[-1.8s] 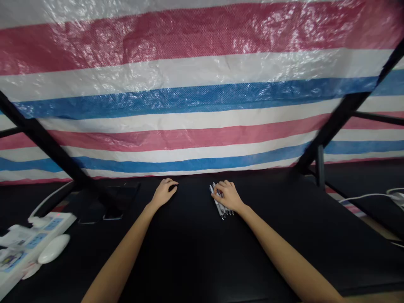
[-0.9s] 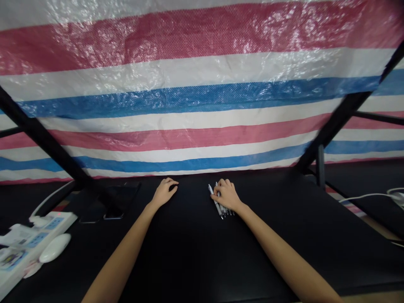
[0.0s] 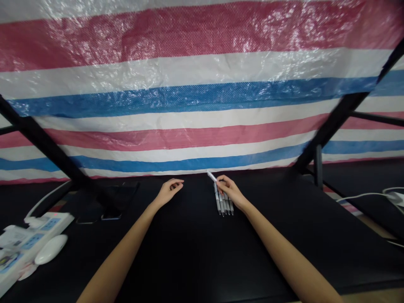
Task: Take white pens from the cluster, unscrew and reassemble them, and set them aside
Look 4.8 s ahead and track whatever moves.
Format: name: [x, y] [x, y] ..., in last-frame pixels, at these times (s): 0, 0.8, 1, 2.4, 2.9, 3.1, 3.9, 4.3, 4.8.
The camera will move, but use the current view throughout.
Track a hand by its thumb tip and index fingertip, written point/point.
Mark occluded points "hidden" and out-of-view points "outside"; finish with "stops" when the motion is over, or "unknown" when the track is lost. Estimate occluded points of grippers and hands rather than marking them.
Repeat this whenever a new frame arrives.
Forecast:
white pen with grey grip: [216, 181] [198, 188] [198, 190] [200, 194] [201, 195] [201, 195] [201, 196] [200, 196] [195, 195]
left hand: [182, 184]/[184, 182] [193, 187]/[191, 185] [194, 189]/[192, 191] [196, 193]/[197, 194] [197, 193]/[197, 196] [197, 193]/[197, 196] [199, 196]/[197, 197] [197, 192]/[194, 198] [194, 198]/[185, 195]
right hand: [216, 182]/[217, 182] [210, 190]/[207, 189] [210, 191]/[207, 190] [210, 195]/[207, 194] [211, 196]/[209, 195] [211, 196]/[210, 195] stops

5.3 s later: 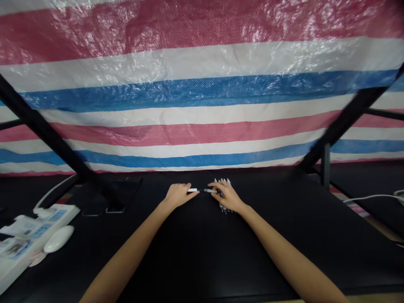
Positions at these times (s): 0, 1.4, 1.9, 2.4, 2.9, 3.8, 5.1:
left hand: [198, 192]/[189, 190] [186, 181]/[183, 187] [186, 183]/[184, 188] [192, 184]/[189, 191] [201, 189]/[199, 192] [203, 191]/[200, 189] [197, 183]/[194, 180]
right hand: [213, 193]/[208, 186] [213, 190]/[207, 187] [212, 191]/[206, 188] [213, 191]/[206, 189] [212, 193]/[209, 190] [212, 189]/[212, 195] [204, 196]/[207, 194]

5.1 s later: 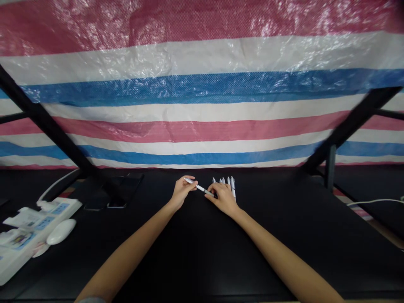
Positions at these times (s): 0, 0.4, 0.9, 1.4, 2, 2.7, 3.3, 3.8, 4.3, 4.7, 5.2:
white pen with grey grip: [200, 188] [200, 188] [199, 188] [199, 187] [194, 186] [184, 191] stops
left hand: [198, 182]/[195, 178] [198, 181]/[194, 178] [198, 182]/[195, 178] [198, 182]/[195, 178] [192, 177]/[187, 167] [188, 176]/[188, 171] stops
right hand: [205, 194]/[208, 193] [205, 193]/[207, 192] [207, 191]/[206, 194] [206, 192]/[206, 194] [212, 183]/[207, 186] [227, 173]/[221, 177] [229, 171]/[223, 176] stops

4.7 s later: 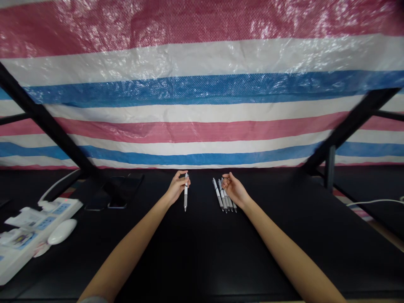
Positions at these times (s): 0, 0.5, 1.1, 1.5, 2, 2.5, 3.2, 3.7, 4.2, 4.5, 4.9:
white pen with grey grip: [218, 194] [218, 194] [218, 194] [218, 194] [218, 194] [218, 194] [217, 193] [219, 179] [206, 185] [204, 183] [202, 183]
left hand: [190, 177]/[187, 173] [190, 177]/[188, 174] [190, 177]/[188, 173] [191, 178]/[188, 176] [193, 185]/[193, 177] [192, 184]/[193, 177] [189, 184]/[193, 179] [192, 180]/[192, 172] [198, 185]/[199, 183] [194, 180]/[194, 179] [192, 178]/[192, 180]

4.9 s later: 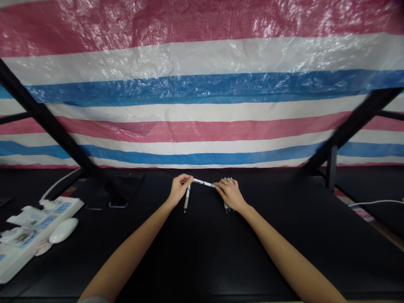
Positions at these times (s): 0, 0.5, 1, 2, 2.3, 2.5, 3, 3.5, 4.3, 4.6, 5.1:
left hand: [193, 178]/[193, 179] [192, 176]/[190, 185] [198, 182]/[198, 179] [202, 188]/[202, 187] [201, 185]/[201, 187] [202, 189]/[201, 186] [201, 185]/[199, 189] [199, 183]/[196, 189] [186, 181]/[184, 178] stops

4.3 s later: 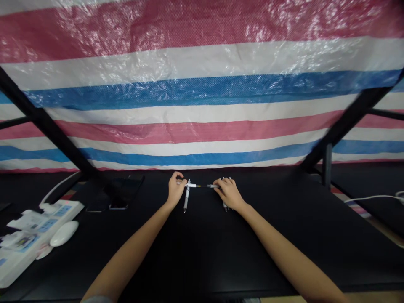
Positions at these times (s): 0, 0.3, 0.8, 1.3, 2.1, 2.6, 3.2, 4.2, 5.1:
left hand: [185, 181]/[183, 178] [182, 180]/[180, 177] [182, 180]/[180, 178] [183, 181]/[182, 179] [199, 184]/[198, 188] [200, 188]/[201, 187] stops

